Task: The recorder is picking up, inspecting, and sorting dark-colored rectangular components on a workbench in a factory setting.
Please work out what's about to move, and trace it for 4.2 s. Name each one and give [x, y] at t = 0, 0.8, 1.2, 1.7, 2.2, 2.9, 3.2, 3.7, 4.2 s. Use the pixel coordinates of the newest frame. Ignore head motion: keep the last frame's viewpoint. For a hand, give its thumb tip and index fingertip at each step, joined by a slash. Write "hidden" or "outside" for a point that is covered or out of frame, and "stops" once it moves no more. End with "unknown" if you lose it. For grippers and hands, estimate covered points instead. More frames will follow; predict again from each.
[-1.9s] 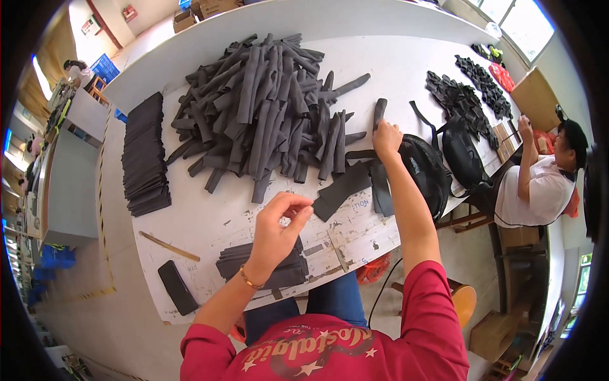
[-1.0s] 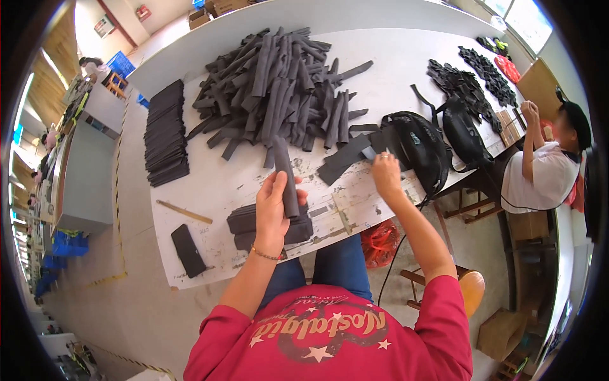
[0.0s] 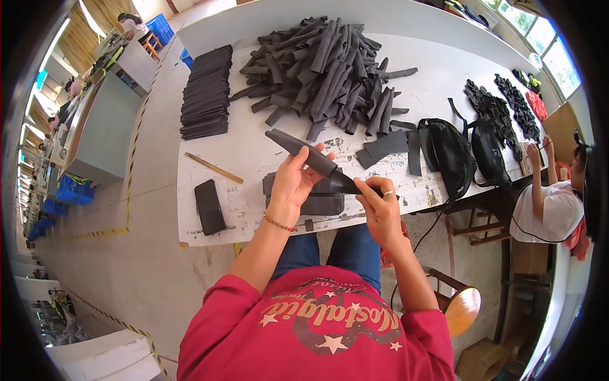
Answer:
dark gray fabric sleeve: [303, 152] [307, 157] [298, 151] [283, 155] [279, 159] [284, 164] [282, 165] [276, 165] [269, 167]
left hand: [304, 146]/[312, 146] [311, 149]/[316, 147] [312, 150]/[313, 143] [312, 156]/[326, 158] [309, 161]/[324, 161] [294, 144]/[310, 146] [294, 151]/[314, 149] [292, 154]/[311, 150] [284, 153]/[305, 147]
right hand: [360, 199]/[357, 181] [372, 190]/[362, 174] [354, 184]/[350, 164] [323, 192]/[323, 182] [327, 197]/[329, 191] [331, 198]/[332, 195] [330, 194]/[332, 191] [327, 189]/[328, 185] [316, 185]/[320, 178]

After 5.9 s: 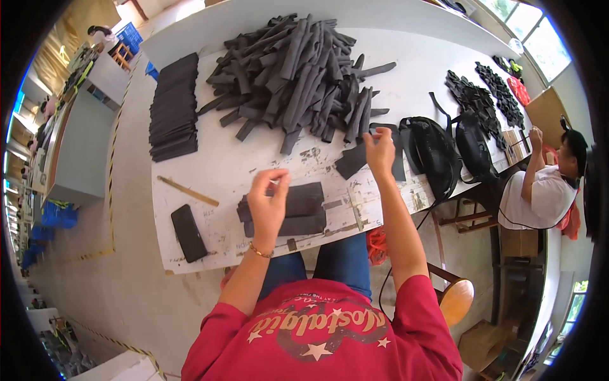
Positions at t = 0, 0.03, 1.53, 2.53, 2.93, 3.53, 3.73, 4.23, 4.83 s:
dark gray fabric sleeve: hidden hidden [290, 148] [276, 168] [278, 170] [280, 179] [263, 173] [256, 179] [258, 180]
flat black insert strip: hidden hidden [360, 157] [332, 209] [333, 214] [336, 206] [313, 212] [316, 210] [318, 206]
left hand: [285, 179]/[282, 174] [295, 177]/[292, 172] [295, 147]/[293, 150] [274, 164]/[279, 154] [278, 169]/[284, 161] [286, 185]/[282, 162] [294, 180]/[308, 172] [276, 181]/[297, 176] [251, 174]/[270, 161]
right hand: [367, 136]/[376, 134] [367, 131]/[377, 128] [368, 168]/[368, 165] [329, 221]/[334, 196] [322, 221]/[322, 205] [318, 210]/[322, 190] [304, 216]/[313, 191] [308, 219]/[311, 210] [319, 220]/[320, 216]

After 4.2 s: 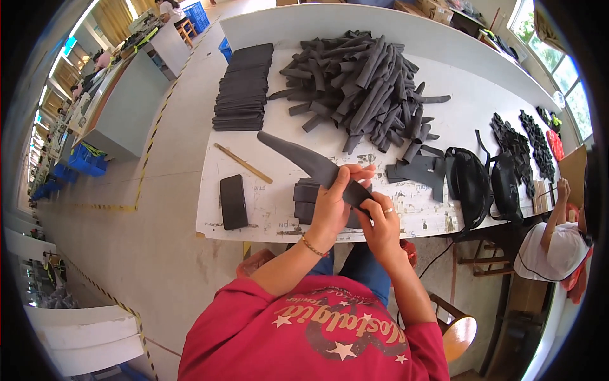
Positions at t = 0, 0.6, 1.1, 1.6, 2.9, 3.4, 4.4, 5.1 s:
dark gray fabric sleeve: [316, 167] [318, 168] [313, 178] [312, 176] [332, 185] [325, 184] [345, 202] [345, 202]
dark gray fabric sleeve: [416, 144] [416, 144] [416, 144] [416, 144] [416, 144] [416, 144] [415, 125] [365, 125]
left hand: [342, 167]/[360, 168] [325, 154]/[341, 149] [329, 175]/[349, 173] [332, 175]/[349, 171] [297, 163]/[304, 157] [291, 161]/[300, 159] [414, 150]/[405, 146] [368, 140]/[374, 140]
right hand: [358, 212]/[364, 203] [368, 213]/[372, 208] [358, 209]/[361, 206] [354, 210]/[353, 205] [377, 188]/[375, 194] [364, 184]/[359, 187] [410, 179]/[414, 173] [404, 198]/[414, 191]

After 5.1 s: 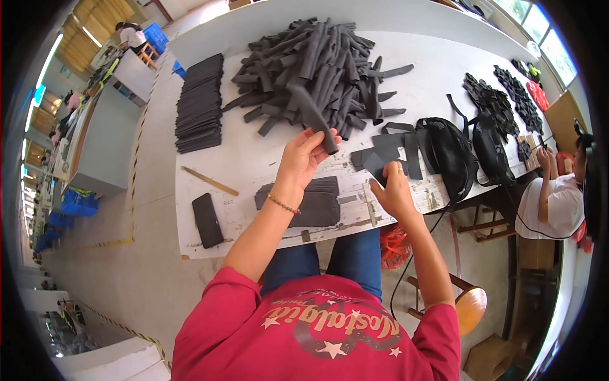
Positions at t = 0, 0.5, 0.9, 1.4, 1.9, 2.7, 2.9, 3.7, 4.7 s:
dark gray fabric sleeve: [313, 118] [287, 146] [284, 154] [282, 160] [253, 168] [252, 179] [247, 179] [249, 191] [268, 191]
flat black insert strip: [378, 169] [344, 184] [348, 175] [349, 181] [320, 203] [324, 197] [325, 194] hidden hidden
left hand: [322, 132]/[329, 130] [298, 151]/[309, 144] [305, 159]/[313, 152] [299, 160]/[308, 155] [301, 163]/[313, 152] [280, 161]/[302, 151] [268, 157]/[287, 142] [291, 180]/[310, 171] [240, 165]/[255, 156]
right hand: [377, 184]/[387, 174] [340, 192]/[340, 174] [344, 181]/[342, 166] [347, 186]/[342, 169] [312, 200]/[314, 188] [323, 208]/[326, 199] [323, 206]/[326, 200] [310, 209]/[309, 204] [319, 191]/[324, 189]

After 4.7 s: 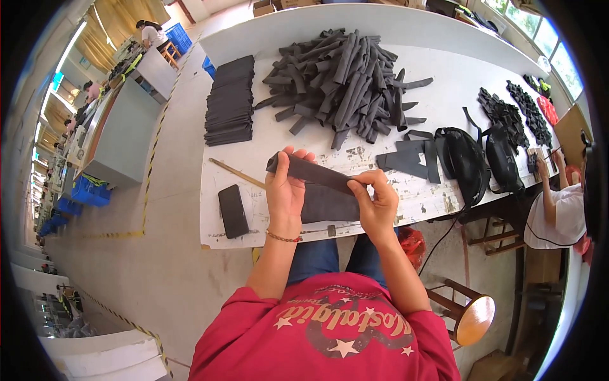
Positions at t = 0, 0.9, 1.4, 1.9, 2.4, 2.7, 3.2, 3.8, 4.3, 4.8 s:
dark gray fabric sleeve: [314, 173] [317, 185] [321, 192] [316, 192] [312, 195] [305, 192] [312, 189] [324, 193] [333, 196] [333, 196]
left hand: [278, 156]/[291, 149] [287, 174]/[284, 169] [289, 186]/[292, 169] [244, 165]/[257, 162] [282, 184]/[285, 179] [296, 181]/[307, 165] [291, 172]/[301, 168] [303, 186]/[299, 184] [307, 151]/[303, 145] [354, 101]/[347, 99]
right hand: [352, 183]/[357, 181] [365, 187]/[365, 191] [368, 187]/[368, 191] [362, 194]/[363, 196] [358, 200]/[360, 199] [350, 196]/[350, 198] [349, 183]/[350, 182] [353, 189]/[358, 185] [407, 177]/[411, 165] [412, 181]/[415, 173]

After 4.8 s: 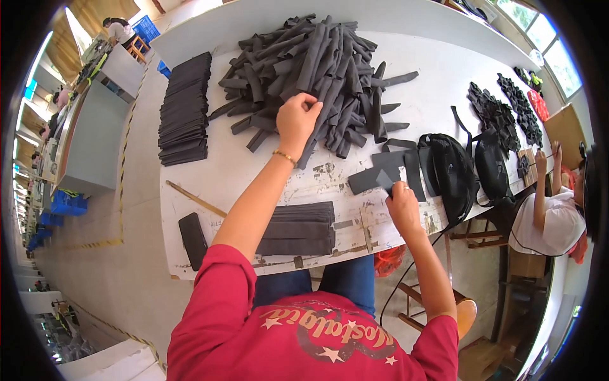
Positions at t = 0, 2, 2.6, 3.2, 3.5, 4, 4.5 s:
dark gray fabric sleeve: [319, 90] [275, 202] [239, 212] [257, 210] [251, 210] [247, 214] [254, 214]
flat black insert strip: [386, 183] [332, 253] [302, 267] [301, 262] [300, 260] hidden hidden
left hand: [320, 106]/[313, 103] [275, 196]/[290, 187] [281, 213]/[293, 205] [267, 207]/[283, 204] [273, 204]/[289, 203] [262, 211]/[290, 203] [275, 213]/[299, 204]
right hand: [390, 196]/[394, 188] [328, 231]/[323, 220] [292, 236]/[295, 229] [312, 247]/[314, 240] [313, 241]/[314, 229] [303, 242]/[302, 238] [308, 240]/[307, 242]

